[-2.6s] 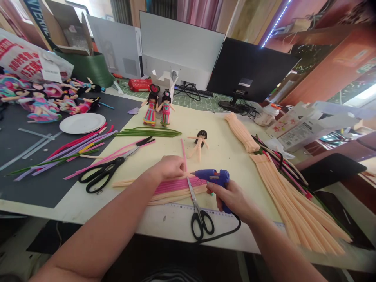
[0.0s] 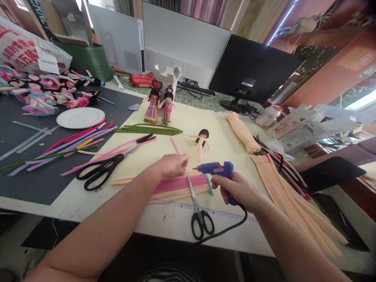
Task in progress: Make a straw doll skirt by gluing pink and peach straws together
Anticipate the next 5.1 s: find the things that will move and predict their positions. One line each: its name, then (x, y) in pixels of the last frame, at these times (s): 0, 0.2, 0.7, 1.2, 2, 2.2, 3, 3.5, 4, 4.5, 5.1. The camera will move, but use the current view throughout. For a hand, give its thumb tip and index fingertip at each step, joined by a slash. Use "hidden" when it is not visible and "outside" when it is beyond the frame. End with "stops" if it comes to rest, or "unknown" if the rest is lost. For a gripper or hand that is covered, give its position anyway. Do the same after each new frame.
blue hot glue gun: (220, 171) (221, 170) (215, 171) (214, 170) (210, 170) stops
right hand: (212, 175)/(214, 188) (213, 174)/(215, 186) (208, 175)/(213, 188) (208, 173)/(210, 185) (206, 174)/(211, 185) stops

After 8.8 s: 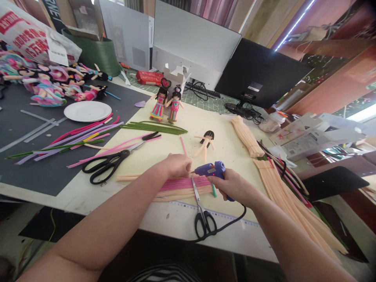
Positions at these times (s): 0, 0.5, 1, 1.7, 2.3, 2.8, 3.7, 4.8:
blue hot glue gun: (214, 170) (213, 168) (213, 168) (213, 169) (213, 169) (213, 169) (216, 170) (259, 197)
right hand: (209, 177)/(219, 187) (208, 175)/(217, 185) (209, 176)/(219, 187) (208, 176)/(217, 186) (208, 176)/(219, 188) (208, 176)/(220, 188) (210, 176)/(217, 189) (252, 196)/(247, 190)

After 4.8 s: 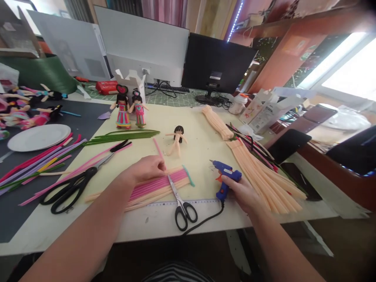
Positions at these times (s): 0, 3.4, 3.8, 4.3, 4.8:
blue hot glue gun: (227, 174) (222, 167) stops
translucent glue stick: hidden (126, 150) (255, 190) (272, 190) (274, 193)
left hand: (163, 174)/(161, 173) (149, 159)/(144, 150) (229, 188)/(223, 179) (225, 175)/(215, 172) (225, 175)/(216, 174)
right hand: (221, 175)/(219, 171) (231, 185)/(223, 185) (257, 186)/(242, 178) (254, 178)/(246, 173) (253, 180)/(247, 173)

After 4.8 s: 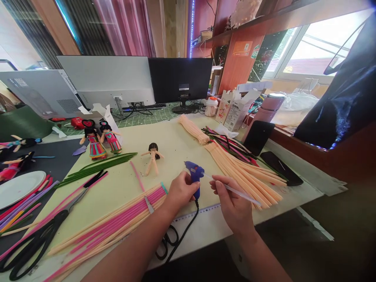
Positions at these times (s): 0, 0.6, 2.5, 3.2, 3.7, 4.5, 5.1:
translucent glue stick: (238, 193) (247, 224) hidden (241, 222) (241, 224) (245, 221) (250, 216)
left hand: (199, 182)/(192, 183) (193, 187)/(186, 187) (190, 195)/(186, 191) (192, 197)/(188, 194) (192, 197)/(189, 194) (197, 197)/(193, 192) (198, 197)/(193, 193)
right hand: (218, 183)/(213, 177) (219, 204)/(214, 193) unknown

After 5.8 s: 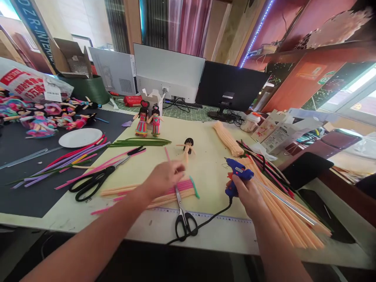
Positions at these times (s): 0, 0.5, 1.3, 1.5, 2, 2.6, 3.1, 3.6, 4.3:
blue hot glue gun: (237, 172) (226, 175) (226, 180) stops
small black-handled scissors: (182, 212) (182, 212) (182, 212) (182, 212) (178, 206) (187, 198) (159, 167) (153, 167) (150, 169)
translucent glue stick: (282, 200) (259, 192) (271, 203) (278, 210) (258, 201) (251, 200) stops
left hand: (184, 174)/(185, 175) (169, 179)/(170, 180) (171, 179)/(169, 180) (177, 205)/(182, 202) (184, 247)/(189, 226) (184, 226)/(195, 206) (154, 179)/(162, 172) (150, 175)/(156, 170) (149, 170)/(155, 168)
right hand: (231, 174)/(228, 176) (222, 178)/(222, 184) (226, 185)/(225, 186) (227, 191)/(226, 191) (224, 187)/(226, 188) (223, 190)/(224, 192) (224, 191)/(227, 187) (219, 206)/(215, 206) (194, 190)/(194, 191)

